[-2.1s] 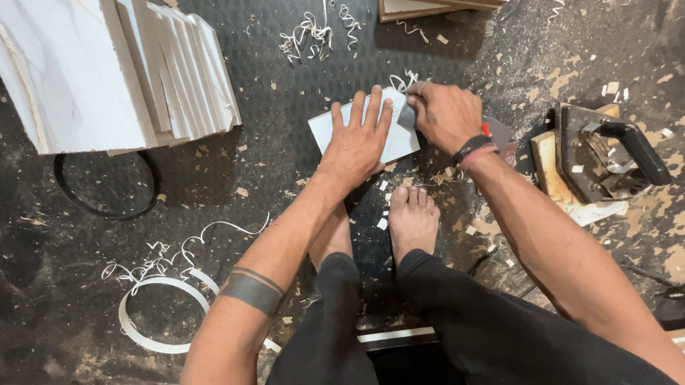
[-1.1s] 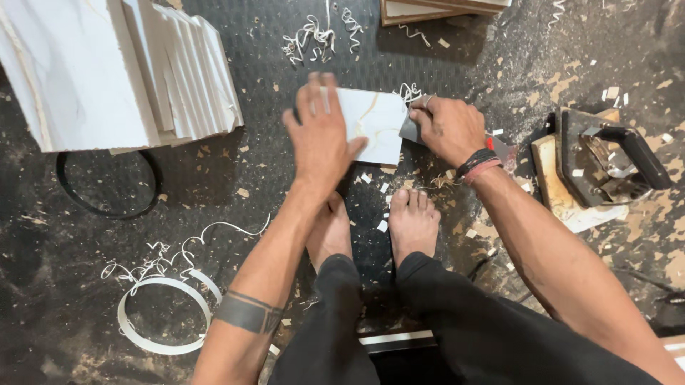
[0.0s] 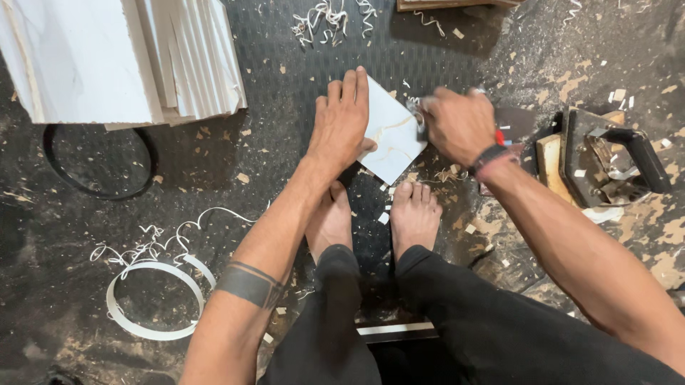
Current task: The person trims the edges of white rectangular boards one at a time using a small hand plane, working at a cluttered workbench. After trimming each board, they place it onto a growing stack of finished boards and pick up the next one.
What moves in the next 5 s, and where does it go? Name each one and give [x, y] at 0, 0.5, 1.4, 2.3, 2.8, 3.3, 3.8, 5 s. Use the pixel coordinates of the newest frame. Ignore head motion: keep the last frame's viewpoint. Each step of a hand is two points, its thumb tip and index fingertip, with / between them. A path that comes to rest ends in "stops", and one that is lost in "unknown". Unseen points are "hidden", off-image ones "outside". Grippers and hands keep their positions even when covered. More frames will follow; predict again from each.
white marble-patterned board: [379, 128] [382, 131] [369, 128] [378, 126] [410, 131] [413, 128] [408, 136] [407, 136]
flat metal plane blade: [471, 124] [419, 69] [484, 104] stops
old black-handled clothes iron: [610, 156] [610, 156] [611, 159] [488, 132] [501, 133] stops
left hand: [372, 150]/[357, 70] [370, 151]/[352, 70] [364, 158]/[400, 98] [382, 175]/[394, 81] [415, 185]/[439, 79] [414, 165]/[449, 74] [416, 189]/[444, 92] [420, 193]/[446, 94]
right hand: [420, 110]/[422, 111] [359, 35]/[360, 31] [613, 129]/[635, 130] [566, 119]/[540, 143] [570, 118]/[543, 146] [572, 121]/[542, 149] [572, 120]/[541, 148] [574, 117]/[543, 144]

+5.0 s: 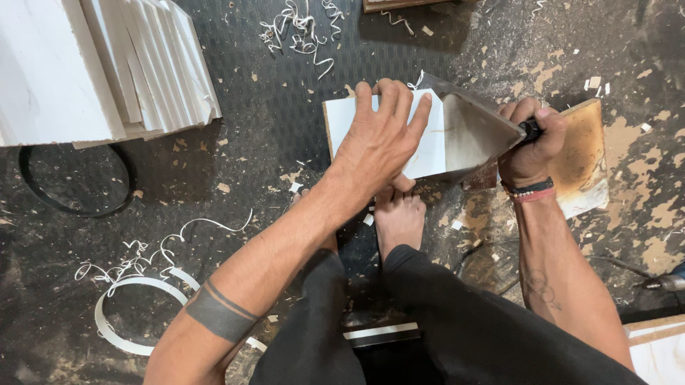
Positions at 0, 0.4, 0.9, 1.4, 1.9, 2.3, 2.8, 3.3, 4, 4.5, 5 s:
white marble-patterned board: [386, 136] [387, 137] [387, 137] [366, 155] [390, 165] [405, 177] [410, 182] [417, 176] [402, 174] [408, 170] [412, 164]
old black-handled clothes iron: [479, 130] [480, 130] [481, 132] [527, 147] [579, 146] [589, 145] stops
left hand: [403, 192]/[421, 92] [403, 193]/[421, 91] [401, 191]/[420, 93] [382, 204]/[394, 115] [396, 217]/[415, 125] [404, 228]/[434, 135] [416, 217]/[447, 143] [416, 198]/[456, 132] [406, 178]/[451, 139] [413, 182]/[453, 131] [431, 209]/[455, 121]
right hand: [550, 107]/[523, 136] [550, 108]/[523, 137] [549, 107]/[523, 135] [581, 127]/[565, 152] [572, 120]/[590, 118] [457, 178]/[439, 121] [466, 117]/[449, 131] [476, 179]/[460, 115] [477, 140]/[447, 106] [477, 145]/[455, 106] [480, 117]/[456, 92]

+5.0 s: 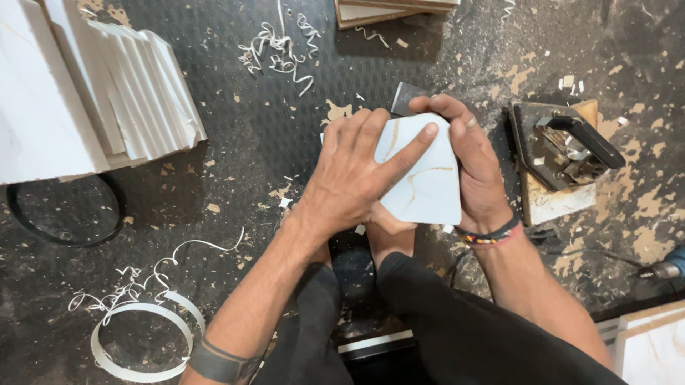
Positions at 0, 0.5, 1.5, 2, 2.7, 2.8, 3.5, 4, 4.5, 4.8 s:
white marble-patterned board: [398, 171] [404, 172] [390, 159] [377, 156] [359, 136] [372, 111] outside stops
white marble-patterned board: [36, 92] [36, 92] [36, 92] [36, 92] [36, 92] [36, 92] [36, 92] [52, 81] [249, 91] [337, 136]
flat metal plane blade: [412, 99] [412, 99] [412, 99] [412, 99] [412, 99] [412, 99] [412, 99] [419, 106] [424, 108] [432, 107]
left hand: [418, 215]/[433, 130] [412, 227]/[438, 131] [413, 205]/[425, 115] [403, 210]/[424, 120] [393, 194]/[386, 91] [401, 171]/[361, 72] [167, 70]/[19, 30] [132, 81]/outside [289, 132]/[188, 59] [314, 130]/[272, 123]
right hand: [457, 124]/[433, 102] [464, 164]/[442, 99] [477, 122]/[431, 98] [441, 137]/[439, 120] [429, 152]/[424, 120] [441, 124]/[437, 95] [451, 54]/[462, 32] [416, 121]/[432, 90] [412, 123]/[423, 88] [410, 122]/[420, 89]

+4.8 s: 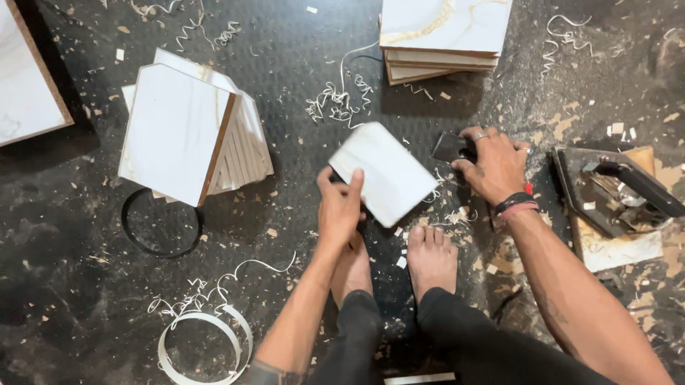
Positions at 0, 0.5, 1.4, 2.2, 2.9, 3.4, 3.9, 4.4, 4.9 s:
white marble-patterned board: [383, 174] [413, 180] [414, 178] [414, 176] [414, 180] [414, 198] stops
flat metal plane blade: [471, 151] [494, 157] [472, 220] [483, 180] [473, 152] [462, 208] [469, 202] [480, 190] [476, 186]
left hand: [363, 169]/[326, 162] [402, 197]/[383, 139] [399, 195]/[382, 138] [399, 195]/[386, 138] [397, 196]/[388, 140] [390, 189]/[408, 155] [389, 188]/[406, 153] [390, 191]/[406, 156] [391, 193]/[407, 154]
right hand: [454, 164]/[464, 134] [487, 153]/[497, 134] [471, 198]/[469, 185] [437, 150]/[437, 149] [429, 134]/[427, 132] [449, 176]/[447, 170] [444, 168]/[443, 162] [446, 164]/[444, 158] [448, 158]/[445, 152]

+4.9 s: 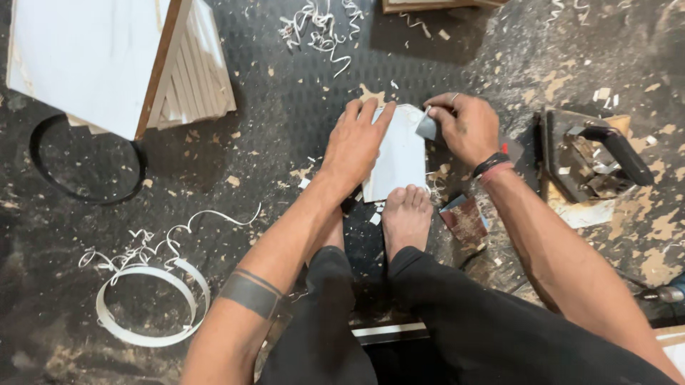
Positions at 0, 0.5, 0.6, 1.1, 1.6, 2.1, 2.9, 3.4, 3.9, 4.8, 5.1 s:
white marble-patterned board: [393, 153] [394, 152] [393, 151] [392, 153] [390, 161] [391, 152] [354, 65] [379, 93] [384, 81] outside outside
white marble-patterned board: [88, 60] [88, 60] [88, 60] [88, 60] [88, 60] [88, 60] [88, 60] [88, 60] [88, 60] [88, 60] [134, 16]
flat metal plane blade: [469, 141] [475, 136] [478, 133] [468, 61] [397, 87] [456, 121] [451, 123] [443, 128] stops
left hand: [367, 145]/[389, 103] [374, 155]/[374, 99] [376, 155]/[359, 101] [380, 154]/[351, 105] [370, 151]/[334, 112] [373, 141]/[364, 104] [376, 130]/[369, 93] [345, 125]/[322, 88] [340, 96]/[328, 68] [202, 44]/outside [207, 86]/outside
right hand: [432, 110]/[428, 104] [430, 113]/[428, 108] [429, 113]/[427, 108] [408, 98]/[403, 101] [348, 97]/[347, 96] [456, 91]/[446, 93] [448, 95]/[440, 96] [440, 103]/[433, 101] stops

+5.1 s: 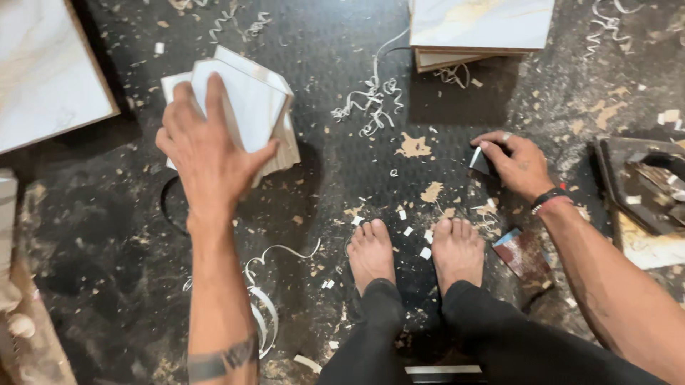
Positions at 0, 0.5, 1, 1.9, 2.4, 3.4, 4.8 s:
white marble-patterned board: [236, 112] [422, 172] [424, 183] [422, 183] [423, 181] [422, 179] [421, 172]
flat metal plane blade: [488, 164] [495, 158] [498, 201] [524, 176] [504, 124] [538, 153] [466, 126]
left hand: [280, 146]/[213, 76] [444, 208]/[438, 139] [451, 211]/[419, 150] [452, 207]/[420, 147] [451, 208]/[423, 145] [431, 194]/[456, 165] [407, 198]/[384, 137]
right hand: [484, 144]/[477, 142] [491, 131]/[484, 130] [498, 176]/[497, 172] [471, 157]/[466, 155] [449, 132]/[441, 132] [484, 159]/[475, 154] [453, 96]/[449, 88]

